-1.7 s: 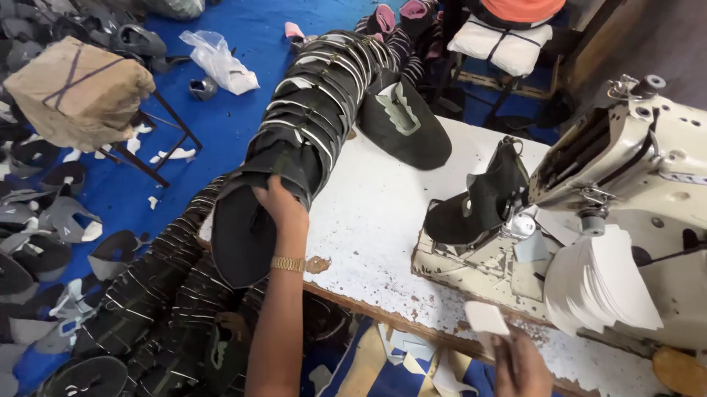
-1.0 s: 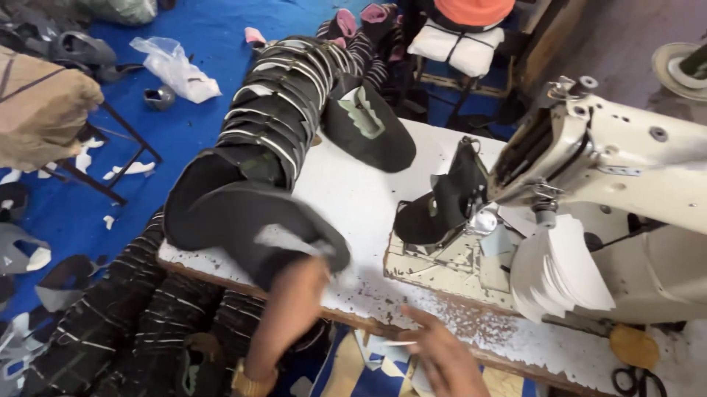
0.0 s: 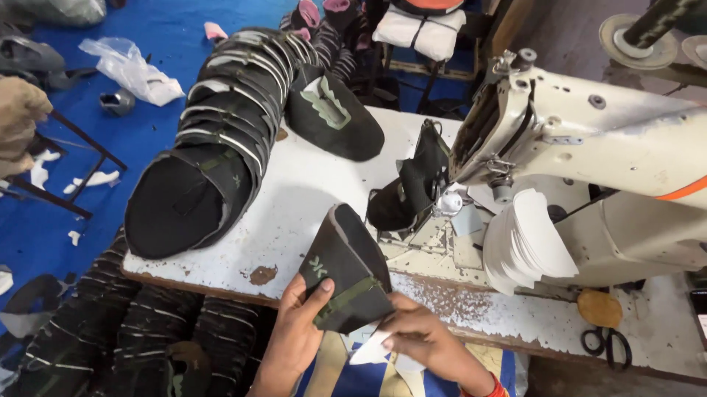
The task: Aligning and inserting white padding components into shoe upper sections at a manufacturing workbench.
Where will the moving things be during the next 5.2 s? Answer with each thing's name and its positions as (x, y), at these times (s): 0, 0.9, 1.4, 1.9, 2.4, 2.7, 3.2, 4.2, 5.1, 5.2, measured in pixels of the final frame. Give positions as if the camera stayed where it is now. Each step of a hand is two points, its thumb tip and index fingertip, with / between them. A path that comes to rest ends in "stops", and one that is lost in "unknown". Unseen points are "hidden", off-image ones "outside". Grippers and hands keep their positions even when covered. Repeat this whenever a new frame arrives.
black shoe upper: (414, 185) (414, 185) (414, 185) (414, 185) (432, 133) (440, 106) (453, 67) hidden hidden hidden
black shoe upper: (347, 270) (357, 255) (366, 264) (425, 230) (400, 208) (405, 205) (409, 204) (405, 215) (415, 178) (423, 176)
white padding piece: (372, 348) (375, 247) hidden hidden hidden hidden hidden hidden hidden hidden
left hand: (327, 281)/(338, 263) (351, 274)/(351, 249) (361, 255)/(367, 244) (441, 212)/(438, 199) (422, 192)/(426, 181) (425, 188)/(429, 181) (417, 192)/(414, 187) (416, 232)/(407, 186) (437, 151)/(437, 112) (397, 150)/(396, 125)
right hand: (386, 344)/(381, 338) (388, 273)/(380, 241) (386, 302)/(390, 250) (455, 258)/(457, 221) (414, 238)/(432, 211) (454, 204)/(469, 181) (475, 181)/(471, 174) (408, 271)/(418, 248) (525, 228)/(543, 213) (527, 231)/(546, 209)

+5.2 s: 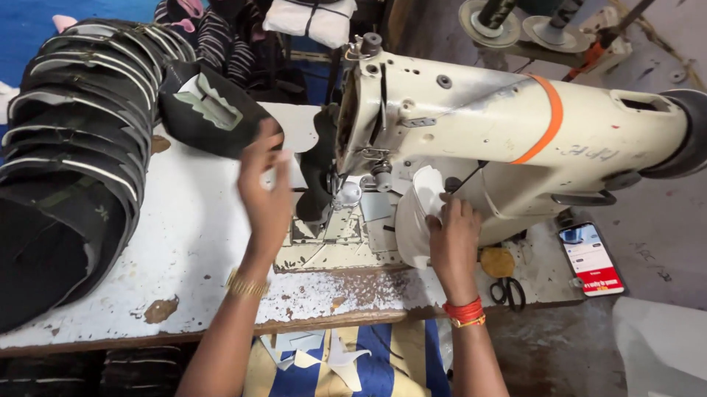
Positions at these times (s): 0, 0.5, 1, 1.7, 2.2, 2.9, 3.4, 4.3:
black shoe upper: (50, 251) (7, 273) (67, 270) (231, 302) (255, 297) (277, 290) (312, 241) (293, 207)
white padding piece: (429, 187) (438, 210) (338, 309) (291, 340) (287, 262) hidden hidden hidden
left hand: (286, 157)/(279, 131) (38, 201)/(55, 223) (195, 265)/(194, 263) (229, 326)/(240, 309) (255, 297)/(260, 273) (273, 264)/(285, 251) (320, 213)/(314, 190) (310, 183)/(314, 166)
right hand: (430, 219)/(442, 196) (439, 237)/(449, 199) (364, 318)/(364, 322) (300, 345)/(300, 345) (301, 288)/(292, 251) (303, 324)/(310, 264) (338, 265)/(347, 220) (356, 189)/(362, 172)

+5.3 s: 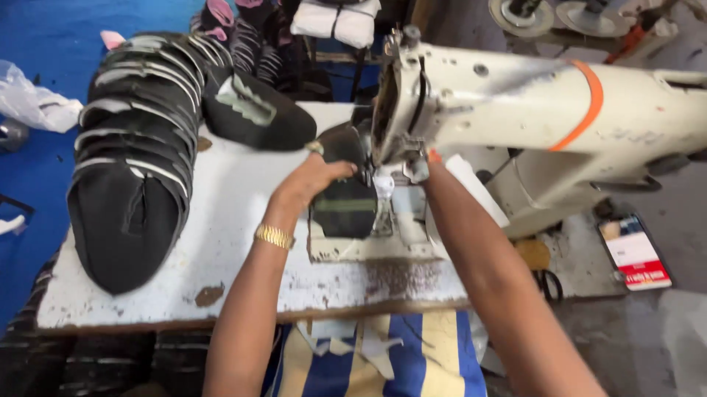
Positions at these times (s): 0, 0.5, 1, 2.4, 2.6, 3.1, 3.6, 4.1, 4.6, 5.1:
black shoe upper: (345, 187) (356, 202) (358, 226) (367, 170) (367, 181) stops
black shoe upper: (127, 224) (127, 224) (127, 224) (127, 224) (127, 224) (143, 239) (143, 256) (128, 280) (249, 235) (300, 279)
white padding piece: hidden hidden hidden (471, 185) (473, 180) (450, 259) (393, 291) (375, 304) (321, 345) (331, 332)
left hand: (356, 164)/(361, 142) (364, 209)/(339, 180) (378, 246)/(370, 208) (372, 149)/(348, 107) (270, 182)/(255, 174) (151, 172)/(152, 168) (133, 199)/(139, 206) (137, 221)/(105, 232) (278, 313)/(279, 306) (264, 324)/(283, 308)
right hand: (402, 153)/(395, 136) (405, 227)/(401, 222) (381, 274)/(383, 262) (480, 207)/(490, 188) (480, 208)/(491, 183) (457, 277)/(462, 267) (403, 304)/(409, 297) (389, 311)/(388, 298) (353, 340)/(337, 330) (344, 326)/(338, 327)

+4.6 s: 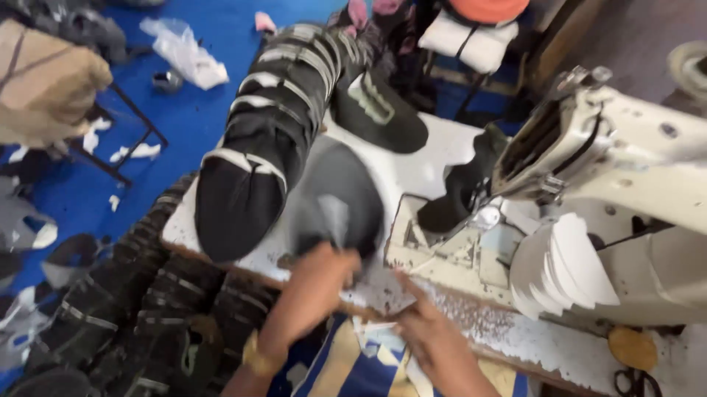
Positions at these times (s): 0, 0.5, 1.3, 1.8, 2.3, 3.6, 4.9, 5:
black shoe upper: (337, 204) (375, 258) (401, 254) (406, 257) (449, 229) (418, 200) (431, 202) (428, 196)
white padding piece: (379, 326) (390, 318) (423, 241) (434, 239) hidden (437, 242) (454, 240) (453, 234)
left hand: (344, 283)/(347, 278) (335, 289)/(353, 280) (394, 261)/(397, 244) (411, 244)/(417, 240) (463, 213)/(460, 191) (443, 179)/(444, 175) (433, 218)/(411, 168) (424, 212)/(401, 171)
right hand: (411, 332)/(398, 318) (405, 316)/(398, 315) (437, 276)/(436, 244) (421, 299)/(433, 252) (465, 261)/(479, 223) (512, 158)/(518, 146) (696, 316)/outside (677, 325)/(696, 322)

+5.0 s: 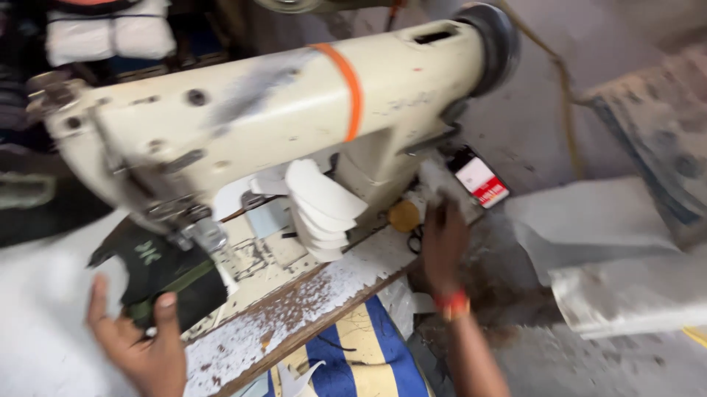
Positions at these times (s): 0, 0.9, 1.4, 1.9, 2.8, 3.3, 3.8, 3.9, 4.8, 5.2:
black shoe upper: (164, 273) (169, 284) (170, 288) (176, 248) (168, 249) stops
black shoe upper: outside outside outside outside outside (137, 337) (153, 368) (164, 368) (142, 384) (171, 347)
white padding piece: hidden hidden hidden hidden (299, 210) outside outside outside (202, 341) (221, 301)
left hand: (171, 294)/(91, 284) (208, 299)/(174, 259) (186, 293)/(162, 248) (176, 214)/(116, 177) outside (179, 395)/(173, 385) unknown
right hand: (431, 205)/(439, 193) (243, 314)/(241, 292) (217, 318)/(218, 298) (242, 263)/(240, 248) (321, 230)/(319, 217) outside outside outside (204, 387)/(179, 327) (236, 347)/(226, 290)

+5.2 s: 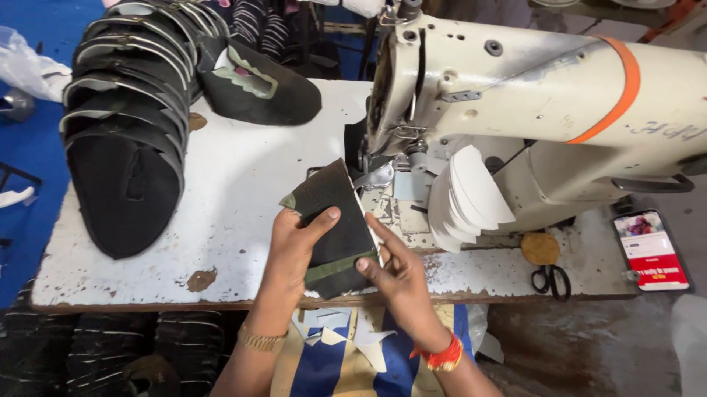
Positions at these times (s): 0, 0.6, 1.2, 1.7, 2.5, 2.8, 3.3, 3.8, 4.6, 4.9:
black shoe upper: (331, 232) (335, 200) (342, 197) (345, 186) (339, 206) (333, 211) (336, 181) (339, 157) (350, 164) (350, 164)
black shoe upper: (125, 193) (125, 193) (125, 193) (125, 193) (125, 193) (125, 193) (125, 193) (125, 193) (125, 193) (117, 215)
white padding piece: (366, 221) (372, 210) (371, 232) (376, 210) (361, 251) (356, 244) (357, 210) hidden hidden hidden
white padding piece: hidden hidden hidden hidden hidden hidden hidden (460, 181) (469, 165) (448, 198)
left hand: (338, 210)/(338, 193) (350, 175)/(353, 163) (358, 170)/(357, 159) (349, 158)/(345, 145) (335, 228)/(315, 187) (330, 251)/(313, 189) (335, 173)/(315, 145) (365, 132)/(352, 75) (128, 178)/(104, 186) (118, 147)/(124, 155)
right hand: (360, 263)/(368, 215) (354, 223)/(369, 187) (404, 181)/(407, 155) (417, 109)/(423, 86) (348, 270)/(359, 262) (340, 278)/(349, 261) (345, 225)/(358, 198) (451, 202)/(454, 190) (468, 195)/(484, 176) (462, 220)/(466, 220)

